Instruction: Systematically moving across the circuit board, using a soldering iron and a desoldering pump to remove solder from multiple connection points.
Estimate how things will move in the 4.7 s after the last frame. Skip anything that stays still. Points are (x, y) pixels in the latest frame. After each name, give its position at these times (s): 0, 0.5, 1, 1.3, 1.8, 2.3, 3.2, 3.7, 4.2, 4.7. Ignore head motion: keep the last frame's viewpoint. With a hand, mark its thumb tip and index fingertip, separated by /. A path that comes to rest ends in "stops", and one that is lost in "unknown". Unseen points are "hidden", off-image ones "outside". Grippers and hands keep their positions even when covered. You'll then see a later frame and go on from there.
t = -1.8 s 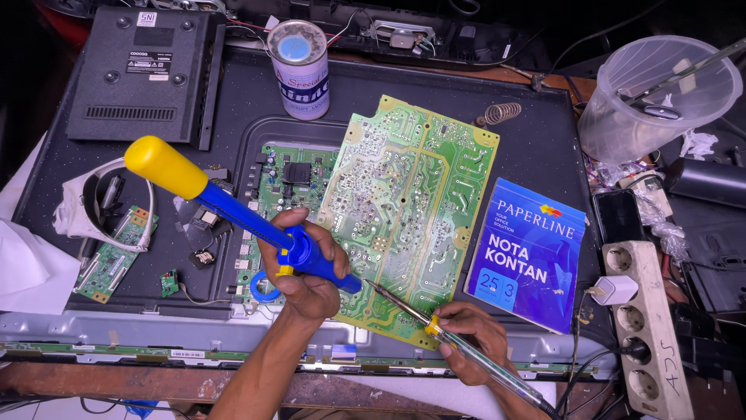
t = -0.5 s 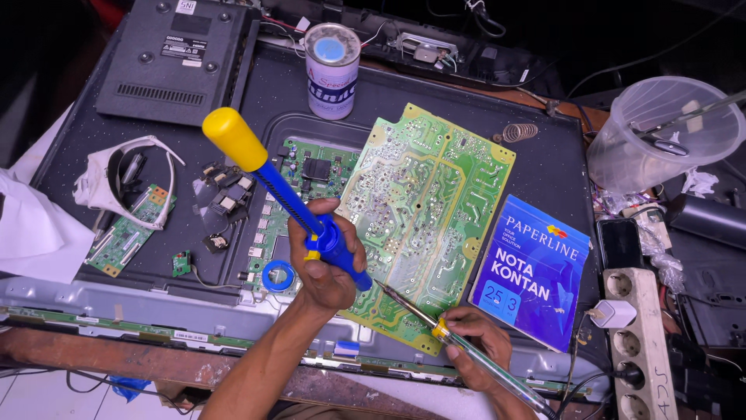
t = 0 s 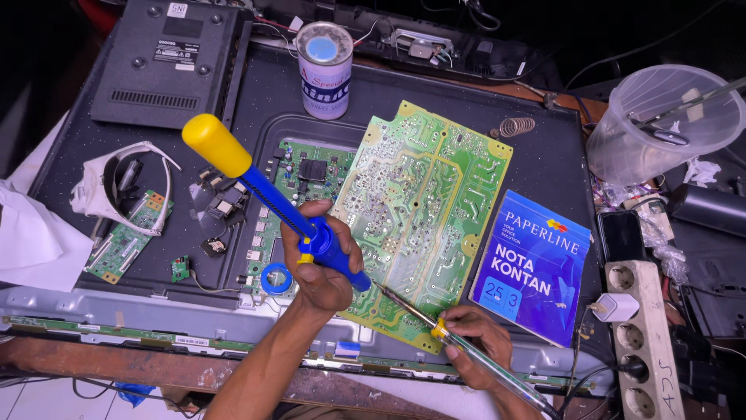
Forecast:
blue and yellow desoldering pump: (312, 236) (311, 240) (302, 232) (291, 249) (329, 250) (317, 251) (341, 238) (341, 234) stops
soldering iron with yellow collar: (441, 330) (438, 334) (466, 296) (452, 321) (447, 339) stops
large green and yellow circuit board: (417, 222) (416, 229) (450, 193) (437, 212) (431, 235) (416, 226) (414, 232) (415, 231) (417, 226) (419, 226)
left hand: (307, 270)/(324, 208) (309, 276)/(327, 211) (290, 277)/(324, 198) (284, 298)/(317, 219) (327, 291)/(343, 222) (310, 290)/(327, 223) (337, 280)/(346, 205) (339, 273)/(348, 202) (341, 266)/(350, 200) (335, 265)/(348, 201)
right hand: (450, 345)/(451, 329) (450, 348)/(447, 331) (474, 292)/(467, 285) (462, 333)/(458, 314) (455, 354)/(456, 335) (453, 353)/(452, 334) (456, 354)/(457, 337) stops

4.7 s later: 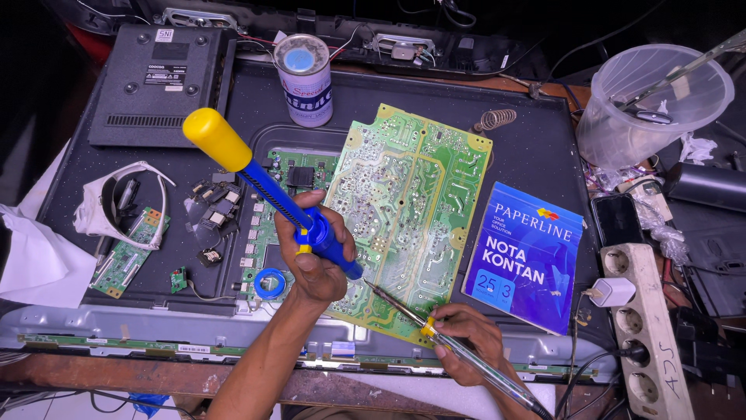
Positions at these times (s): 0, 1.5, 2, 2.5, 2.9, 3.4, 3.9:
blue and yellow desoldering pump: (310, 226) (354, 297) (203, 325) (248, 320) (285, 331) (295, 334) (298, 335)
soldering iron with yellow collar: (430, 329) (440, 335) (442, 333) (441, 314) (400, 274) (381, 271) (391, 265)
large green and yellow circuit board: (399, 222) (397, 227) (394, 233) stops
left hand: (302, 260)/(319, 200) (376, 301)/(375, 262) (194, 396)/(201, 288) (289, 326)/(270, 288) (322, 331)/(300, 308) (330, 333)/(307, 310) (331, 336)/(313, 314)
right hand: (439, 346)/(439, 329) (454, 353)/(449, 334) (454, 354)/(451, 334) (449, 348)/(452, 319) (382, 365)/(388, 302) (362, 370)/(366, 294) (369, 356)/(378, 291)

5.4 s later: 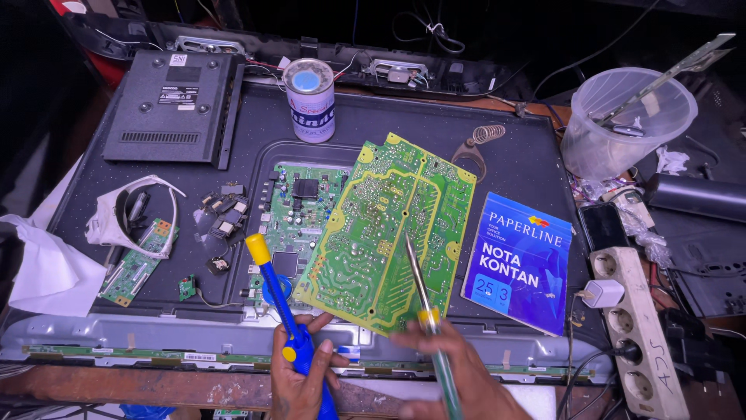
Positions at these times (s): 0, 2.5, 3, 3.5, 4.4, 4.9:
blue and yellow desoldering pump: (296, 341) hidden hidden hidden (312, 240) (308, 239)
soldering iron with yellow collar: (429, 317) hidden hidden (515, 337) (426, 336) (423, 337)
large green and yellow circuit board: (390, 238) (390, 238) (390, 238) (390, 238) (405, 233) (403, 231)

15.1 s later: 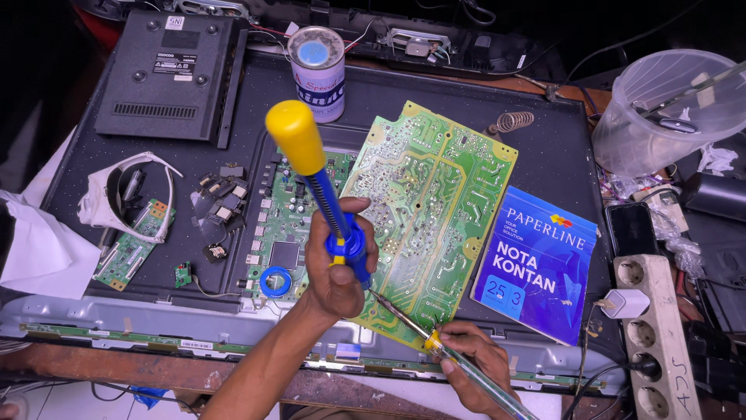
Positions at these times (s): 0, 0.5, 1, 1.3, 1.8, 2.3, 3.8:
blue and yellow desoldering pump: (343, 236) (361, 231) (375, 299) (291, 276) (193, 188) (253, 205) (269, 209)
soldering iron with yellow collar: (432, 341) (432, 343) (441, 351) (448, 355) (444, 350) (387, 298) (431, 337)
large green and yellow circuit board: (417, 224) (418, 226) (419, 226) (405, 236) (405, 238) (403, 240) (404, 244)
left hand: (340, 273)/(361, 208) (357, 261)/(377, 202) (386, 319)/(394, 279) (286, 319)/(305, 243) (214, 179)/(190, 166) (270, 205)/(226, 175) (303, 280)/(285, 242)
right hand: (448, 362)/(443, 340) (446, 362)/(442, 340) (453, 372)/(448, 349) (460, 378)/(457, 354) (452, 378)/(456, 350) (371, 396)/(381, 318) (430, 384)/(426, 354)

